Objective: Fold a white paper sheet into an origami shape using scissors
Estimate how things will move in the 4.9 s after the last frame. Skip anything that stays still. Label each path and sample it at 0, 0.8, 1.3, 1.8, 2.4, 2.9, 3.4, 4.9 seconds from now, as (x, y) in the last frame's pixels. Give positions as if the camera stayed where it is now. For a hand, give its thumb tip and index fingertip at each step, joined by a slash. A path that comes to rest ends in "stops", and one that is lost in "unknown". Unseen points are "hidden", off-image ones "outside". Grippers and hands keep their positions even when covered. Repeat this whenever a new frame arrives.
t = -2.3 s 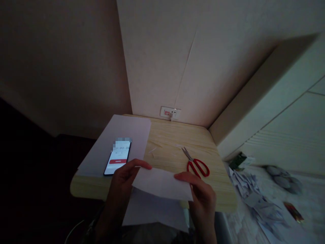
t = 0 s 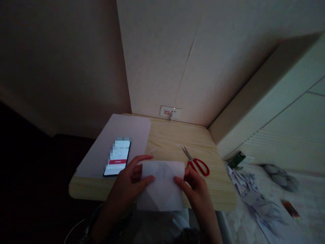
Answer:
creased white paper sheet: (161, 186) (162, 189) (159, 189) (163, 191) (162, 201) (159, 197) (159, 195) (159, 175)
left hand: (155, 175)/(151, 160) (157, 180)/(156, 177) (153, 173)/(151, 172) (161, 180)/(162, 182) (162, 184)/(164, 188) (156, 179)/(158, 182) (155, 178)/(155, 179) (148, 164)/(147, 168)
right hand: (174, 176)/(181, 182) (172, 179)/(172, 174) (177, 173)/(177, 183) (171, 174)/(171, 183) (170, 175)/(169, 185) (170, 176)/(171, 187) (176, 174)/(179, 188) (182, 171)/(192, 155)

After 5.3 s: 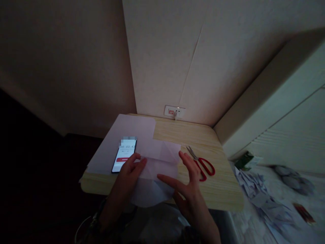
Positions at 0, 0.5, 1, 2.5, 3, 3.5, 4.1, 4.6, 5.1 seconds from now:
creased white paper sheet: (156, 172) (158, 177) (159, 178) (169, 169) (167, 168) (173, 170) (167, 184) (171, 196) (175, 193)
left hand: (148, 158)/(144, 161) (146, 159)/(144, 162) (147, 160)/(144, 161) (157, 166)/(154, 158) (160, 166)/(153, 161) (163, 170)/(160, 165) (161, 169)/(158, 179) (160, 168)/(162, 172) (169, 176)/(167, 166)
right hand: (176, 185)/(158, 177) (170, 185)/(158, 183) (164, 189)/(156, 185) (181, 170)/(183, 163) (187, 169)/(191, 161) (188, 167)/(186, 159) (180, 177)/(178, 174) (190, 180)/(180, 180) (194, 178)/(182, 182)

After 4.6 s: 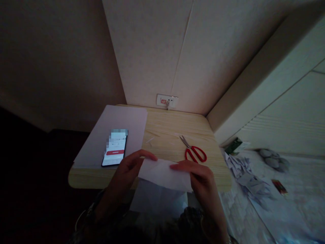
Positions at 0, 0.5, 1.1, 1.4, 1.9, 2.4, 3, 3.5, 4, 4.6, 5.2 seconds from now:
creased white paper sheet: (162, 184) (167, 181) (165, 170) (164, 164) (156, 165) (153, 172) (154, 178) (148, 174) (146, 169) (147, 160) (150, 162)
left hand: (150, 158)/(153, 162) (160, 166)/(159, 156) (161, 165)/(155, 153) (159, 158)/(153, 153) (156, 161)/(150, 153) (154, 158)/(142, 141) (155, 163)/(147, 155) (149, 159)/(140, 152) (144, 152)/(130, 145) (150, 155)/(140, 148) (154, 158)/(141, 148)
right hand: (181, 168)/(172, 168) (186, 166)/(173, 170) (172, 161)/(176, 162) (171, 160)/(169, 158) (168, 168)/(169, 160) (161, 163)/(164, 169) (167, 160)/(167, 166) (161, 160)/(157, 167) (159, 162)/(166, 178) (161, 161)/(164, 175) (163, 162)/(164, 164)

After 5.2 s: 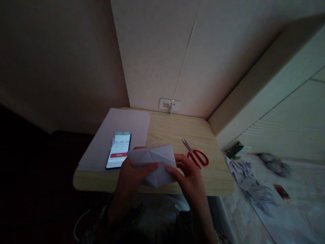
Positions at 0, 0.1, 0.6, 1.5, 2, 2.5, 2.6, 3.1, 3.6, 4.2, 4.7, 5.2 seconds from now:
creased white paper sheet: (154, 165) (156, 169) (159, 173) (163, 176) (157, 166) (161, 168) (161, 164) (163, 163) (159, 167) (156, 170) (165, 160) (159, 160)
left hand: (158, 161)/(145, 150) (160, 163)/(148, 153) (164, 170)/(152, 159) (166, 165)/(157, 155) (152, 151)/(150, 150) (149, 149)/(151, 152) (146, 148)/(148, 150) (147, 150)/(150, 151) (147, 151)/(155, 151) (147, 152)/(153, 153) (164, 176)/(156, 147) (151, 163)/(144, 142)
right hand: (167, 165)/(168, 167) (169, 163)/(173, 171) (173, 163)/(178, 176) (179, 161)/(177, 157) (161, 171)/(165, 153) (180, 159)/(172, 153) (184, 156)/(178, 150) (172, 163)/(171, 154) (165, 172)/(167, 150) (159, 178)/(160, 153) (170, 164)/(171, 149) (169, 162)/(169, 148)

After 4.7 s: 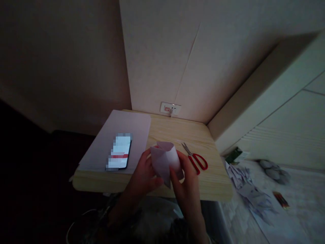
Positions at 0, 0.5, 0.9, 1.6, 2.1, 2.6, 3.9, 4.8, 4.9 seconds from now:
creased white paper sheet: (166, 162) (159, 163) (154, 165) (154, 175) (154, 187) (150, 172) (157, 175) (158, 191) (157, 185)
left hand: (164, 178)/(157, 149) (152, 165)/(145, 144) (155, 162)/(146, 148) (155, 160)/(157, 158) (154, 167)/(155, 172) (146, 156)/(140, 166) unknown
right hand: (170, 166)/(171, 152) (169, 165)/(170, 151) (162, 170)/(166, 149) (166, 174)/(162, 160) (164, 182)/(164, 159) (177, 179)/(166, 161) (178, 172)/(162, 166) (185, 178)/(172, 164) (174, 173)/(170, 166)

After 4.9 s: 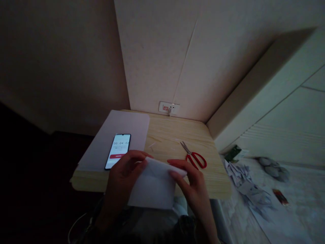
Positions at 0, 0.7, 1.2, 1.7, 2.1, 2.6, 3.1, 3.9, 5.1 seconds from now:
creased white paper sheet: (155, 184) (160, 187) (159, 187) (156, 166) (158, 166) (160, 167) (159, 163) (161, 166) (161, 168)
left hand: (149, 159)/(146, 161) (160, 166)/(157, 167) (158, 163)/(160, 166) (152, 157)/(150, 157) (152, 158)/(150, 157) (154, 163)/(147, 149) (155, 161)/(155, 151) (142, 153)/(157, 154) (155, 161)/(153, 151)
right hand: (172, 172)/(168, 164) (173, 169)/(173, 170) (177, 165)/(175, 170) (189, 166)/(183, 165) (177, 165)/(176, 162) (173, 163)/(178, 162) (173, 167)/(179, 163) (179, 169)/(173, 168) (178, 161)/(178, 155)

